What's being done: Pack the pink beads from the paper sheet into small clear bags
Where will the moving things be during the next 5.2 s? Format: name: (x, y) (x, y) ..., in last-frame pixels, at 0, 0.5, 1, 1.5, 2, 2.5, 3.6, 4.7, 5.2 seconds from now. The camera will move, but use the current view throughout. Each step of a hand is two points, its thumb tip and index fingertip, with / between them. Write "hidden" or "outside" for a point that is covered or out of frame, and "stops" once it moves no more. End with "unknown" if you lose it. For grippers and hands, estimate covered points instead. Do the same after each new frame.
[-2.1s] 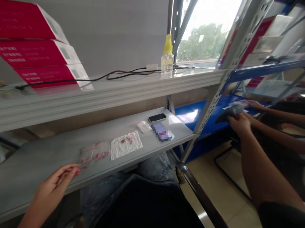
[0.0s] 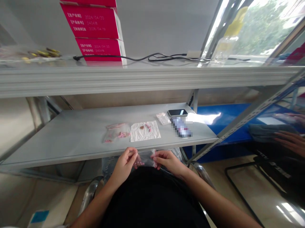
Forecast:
small clear zip bag: (145, 159) (144, 160) (146, 162) (149, 163) (149, 163) (150, 163) (149, 173) (156, 209) (155, 210)
left hand: (138, 153)/(137, 153) (136, 153)/(137, 152) (139, 157)/(139, 151) (152, 170)/(149, 173) (150, 169)/(146, 172) (150, 169)/(147, 174) (149, 175)/(147, 182) (156, 209)/(156, 216) (151, 209)/(150, 217)
right hand: (153, 159)/(151, 160) (150, 164)/(151, 159) (154, 164)/(154, 169) (150, 165)/(151, 168) (149, 167)/(148, 170) (148, 168)/(149, 172) (149, 173)/(149, 179) (155, 210)/(157, 215) (159, 212)/(160, 220)

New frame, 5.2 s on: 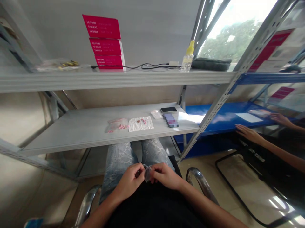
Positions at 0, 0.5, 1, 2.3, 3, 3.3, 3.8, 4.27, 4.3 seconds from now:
small clear zip bag: (147, 173) (152, 172) (148, 168) (146, 165) (147, 164) (147, 162) (130, 127) (134, 122) (134, 122)
left hand: (144, 173)/(143, 178) (152, 183)/(153, 161) (150, 171)/(152, 161) (148, 175)/(149, 160) (147, 171)/(149, 163) (146, 167)/(148, 162) (133, 129)/(133, 127) (132, 121)/(134, 119) (132, 121)/(134, 119)
right hand: (150, 175)/(150, 180) (152, 170)/(152, 177) (151, 166)/(154, 171) (153, 162)/(152, 165) (155, 163)/(153, 166) (153, 162)/(152, 166) (143, 131)/(144, 120) (137, 128)/(141, 119) (137, 128)/(141, 119)

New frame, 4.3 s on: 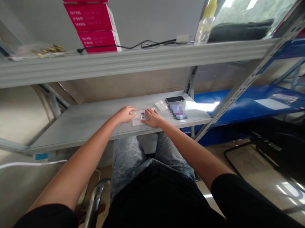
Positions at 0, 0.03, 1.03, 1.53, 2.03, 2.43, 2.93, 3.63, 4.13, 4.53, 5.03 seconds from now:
small clear zip bag: (137, 115) (137, 115) (142, 111) (146, 130) (145, 134) (144, 134) (146, 133) (148, 141) (148, 146) (145, 141) (161, 105)
left hand: (135, 115)/(137, 112) (135, 115)/(137, 112) (137, 104)/(140, 110) (141, 131)/(141, 132) (138, 133)/(139, 137) (135, 132)/(135, 135) (139, 136)/(138, 139) (144, 138)/(144, 136) (147, 140)/(148, 142) (141, 135)/(141, 135) (128, 120)/(129, 121)
right hand: (141, 122)/(144, 112) (141, 122)/(144, 112) (145, 107)/(146, 107) (149, 131)/(151, 132) (151, 135)/(152, 135) (152, 134)/(154, 135) (156, 127)/(156, 128) (151, 133)/(153, 131) (147, 141)/(149, 138) (148, 137)/(149, 138) (165, 102)/(165, 104)

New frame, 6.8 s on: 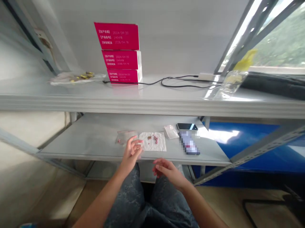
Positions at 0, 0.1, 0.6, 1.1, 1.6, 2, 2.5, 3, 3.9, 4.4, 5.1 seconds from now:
small clear zip bag: (138, 147) (146, 159) (150, 171) (152, 180) (151, 181) (156, 177) (157, 183) (155, 184) (155, 186) (156, 185) (157, 183)
left hand: (142, 147)/(137, 137) (147, 156)/(143, 145) (151, 165)/(154, 164) (153, 173)/(154, 170) (154, 175)/(156, 174) (151, 173)/(153, 170) (157, 178)/(156, 188) (157, 177)/(155, 186) (158, 179)/(155, 189) (159, 181)/(157, 188) (155, 178)/(153, 182)
right hand: (157, 165)/(154, 162) (156, 165)/(154, 161) (156, 166)/(156, 167) (157, 180)/(156, 182) (157, 178)/(158, 181) (160, 176)/(161, 178) (156, 181)/(157, 183) (156, 183)/(155, 185) (155, 183)/(154, 188) (157, 182)/(157, 186) (158, 181)/(160, 184)

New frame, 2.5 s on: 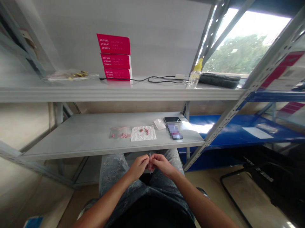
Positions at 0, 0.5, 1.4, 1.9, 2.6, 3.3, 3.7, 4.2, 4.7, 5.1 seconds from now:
small clear zip bag: (150, 163) (148, 164) (149, 166) (149, 165) (150, 163) (149, 161) (148, 160) (147, 161) (141, 154) (139, 129)
left hand: (150, 159)/(149, 167) (150, 158)/(149, 167) (151, 160)/(149, 169) (151, 161)/(150, 167) (148, 159)/(147, 163) (154, 167)/(152, 153) (152, 161)/(152, 155) (149, 156)/(151, 160) (141, 146)/(144, 146) (140, 133)/(139, 129)
right hand: (149, 160)/(150, 163) (149, 162)/(149, 165) (149, 162)/(148, 168) (150, 161)/(150, 165) (151, 160)/(153, 163) (152, 158)/(154, 162) (153, 155)/(155, 161) (152, 158)/(153, 163) (154, 149)/(154, 145) (142, 137)/(145, 125)

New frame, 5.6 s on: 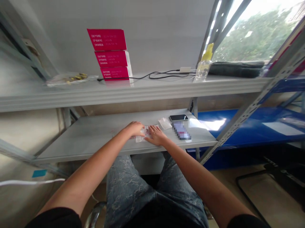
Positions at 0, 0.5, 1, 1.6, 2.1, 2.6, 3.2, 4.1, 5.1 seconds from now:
small clear zip bag: (144, 131) (141, 129) (144, 128) (145, 130) (152, 126) (165, 122) stops
small clear zip bag: hidden hidden hidden hidden hidden hidden (118, 131) (125, 149) (151, 178)
left hand: (144, 135)/(144, 129) (142, 133)/(143, 129) (145, 131)/(146, 127) (140, 120)/(151, 126) (147, 131)/(149, 134) (119, 124)/(120, 125) (122, 134)/(118, 125) (125, 147)/(126, 148) (151, 169)/(152, 172)
right hand: (144, 138)/(147, 127) (144, 138)/(146, 128) (144, 138)/(146, 127) (154, 124)/(152, 126) (154, 119)/(154, 121) (165, 118)/(165, 115) (160, 142)/(158, 141) (159, 164)/(158, 163) (155, 170)/(156, 176)

